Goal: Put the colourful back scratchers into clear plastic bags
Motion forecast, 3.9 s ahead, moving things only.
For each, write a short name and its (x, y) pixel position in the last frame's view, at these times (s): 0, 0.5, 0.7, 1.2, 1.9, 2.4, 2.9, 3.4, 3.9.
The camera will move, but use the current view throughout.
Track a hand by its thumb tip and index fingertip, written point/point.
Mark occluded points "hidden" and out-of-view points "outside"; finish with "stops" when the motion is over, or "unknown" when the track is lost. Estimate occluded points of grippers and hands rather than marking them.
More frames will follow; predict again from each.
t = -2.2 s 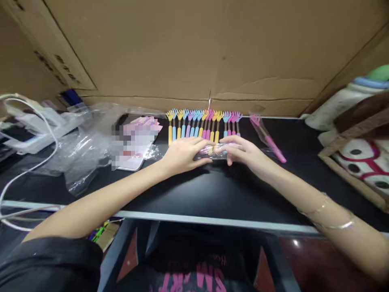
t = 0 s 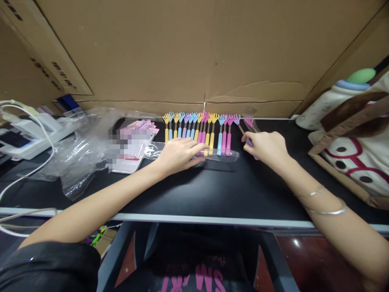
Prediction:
purple back scratcher: (244, 135) (247, 132) (251, 127) (250, 103) (258, 118) (276, 113) (252, 146) (251, 148) (249, 152)
left hand: (204, 158)/(205, 148) (204, 157)/(205, 148) (203, 156)/(205, 146) (204, 157)/(207, 144) (203, 155)/(203, 145) (202, 154)/(203, 144) stops
right hand: (248, 143)/(245, 142) (251, 140)/(247, 138) (255, 136)/(252, 132) (262, 117)/(258, 111) (256, 121)/(253, 122) (280, 116)/(271, 121) (256, 147)/(257, 155) (255, 151)/(256, 160) (252, 159)/(254, 159)

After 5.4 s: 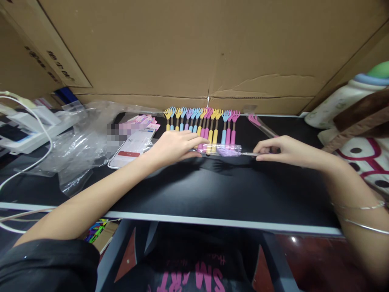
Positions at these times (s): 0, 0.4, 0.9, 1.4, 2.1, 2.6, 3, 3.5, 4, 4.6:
purple back scratcher: (253, 154) (252, 154) (247, 157) (238, 159) (236, 160) (237, 159) (236, 158) (235, 159) (232, 156) (224, 162)
narrow clear plastic bag: (201, 148) (201, 149) (203, 153) (205, 156) (207, 159) (207, 159) (207, 156) (207, 157) (205, 154) (211, 164)
left hand: (202, 155)/(204, 143) (201, 156)/(204, 143) (203, 160)/(206, 146) (206, 162)/(210, 147) (209, 165)/(214, 153) (206, 164)/(213, 150) (203, 162)/(210, 147) (204, 161)/(208, 149) (200, 156)/(204, 144) (211, 170)/(217, 157)
right hand: (256, 161)/(255, 160) (254, 162)/(255, 161) (247, 162)/(248, 161) (240, 163)/(240, 162) (233, 164)/(234, 162) (233, 164)/(233, 161) (234, 162)/(232, 160) (235, 165)/(233, 160) (242, 163)/(242, 163) (232, 168)/(231, 166)

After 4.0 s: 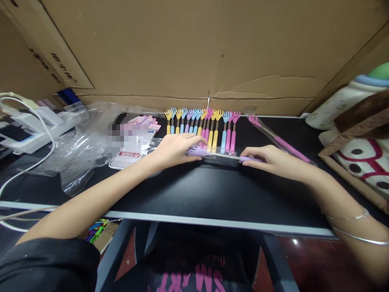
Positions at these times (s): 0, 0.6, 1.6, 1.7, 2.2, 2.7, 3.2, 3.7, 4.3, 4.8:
purple back scratcher: (232, 157) (225, 163) (231, 158) (231, 158) (225, 156) (218, 159) (228, 154) (221, 156) (222, 148) (220, 149)
narrow clear plastic bag: (205, 154) (211, 164) (209, 158) (209, 157) (210, 155) (212, 161) (218, 154) (216, 157) (218, 148) (218, 149)
left hand: (200, 157)/(204, 144) (211, 170)/(217, 158) (200, 158)/(210, 148) (199, 157)/(208, 147) (201, 158)/(209, 148) (208, 170)/(215, 148) (199, 164)/(206, 146) (198, 163)/(206, 148) (201, 161)/(206, 147) (202, 167)/(207, 151)
right hand: (242, 163)/(242, 164) (232, 168)/(231, 166) (241, 166)/(239, 159) (245, 168)/(243, 161) (243, 161)/(243, 163) (239, 163)/(235, 161) (248, 157)/(247, 153) (238, 159)/(239, 154) (263, 132)/(250, 131) (265, 126)/(245, 130)

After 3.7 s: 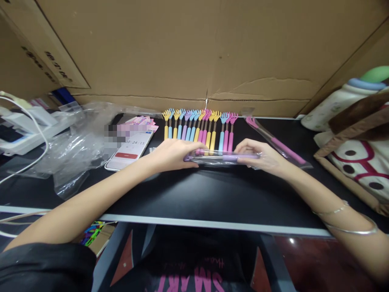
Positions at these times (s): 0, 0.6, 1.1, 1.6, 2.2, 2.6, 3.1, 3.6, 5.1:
purple back scratcher: (219, 157) (220, 149) (217, 150) (215, 150) (214, 148) (214, 147) (238, 127) (216, 149) (209, 149)
narrow clear plastic bag: (214, 158) (216, 149) (215, 151) (213, 152) (210, 150) (211, 149) (234, 126) (218, 149) (212, 148)
left hand: (196, 164)/(204, 149) (198, 162)/(204, 148) (200, 169)/(205, 152) (203, 156)/(203, 154) (203, 155)/(200, 155) (205, 156)/(197, 153) (206, 119)/(206, 116) (213, 126)/(212, 127) (213, 178)/(210, 178)
right hand: (236, 161)/(237, 155) (260, 134)/(247, 132) (262, 128)/(243, 131) (261, 129)/(247, 132) (264, 122)/(246, 133) (252, 135)/(246, 136) (263, 133)/(263, 131) (231, 168)/(225, 170) (224, 174)/(223, 175)

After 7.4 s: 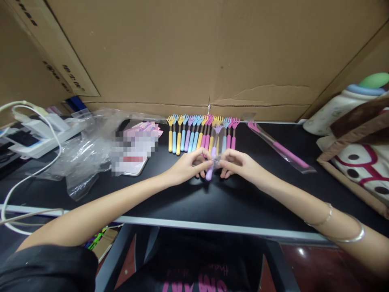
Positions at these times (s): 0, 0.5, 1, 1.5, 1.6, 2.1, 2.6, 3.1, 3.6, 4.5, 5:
purple back scratcher: (213, 151) (211, 149) (212, 147) (211, 137) (210, 137) (211, 143) (211, 148) stops
narrow clear plastic bag: (216, 146) (214, 144) (217, 141) (218, 126) (215, 125) (218, 130) (216, 139) stops
left hand: (215, 162)/(210, 162) (213, 160)/(212, 150) (212, 160)/(206, 148) (211, 161)/(209, 150) (212, 162)/(208, 151) (213, 164)/(209, 158) (215, 163)/(214, 158) stops
right hand: (217, 163)/(222, 163) (214, 160)/(222, 158) (212, 162)/(220, 159) (215, 160)/(228, 153) (215, 160)/(226, 152) (213, 164)/(215, 161) (214, 164)/(213, 161) (212, 166)/(211, 160) (214, 164)/(215, 163) (212, 164)/(212, 161) (213, 164)/(211, 163)

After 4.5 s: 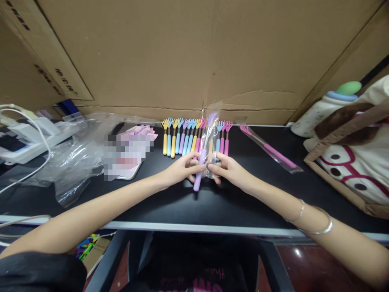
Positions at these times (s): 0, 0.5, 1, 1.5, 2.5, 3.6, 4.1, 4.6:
right hand: (206, 166)/(206, 163) (207, 166)/(205, 165) (206, 165)/(207, 166) (205, 171)/(206, 165) (207, 163)/(206, 166) (205, 166)/(204, 164) (207, 164)/(205, 165) (211, 161)/(222, 154)

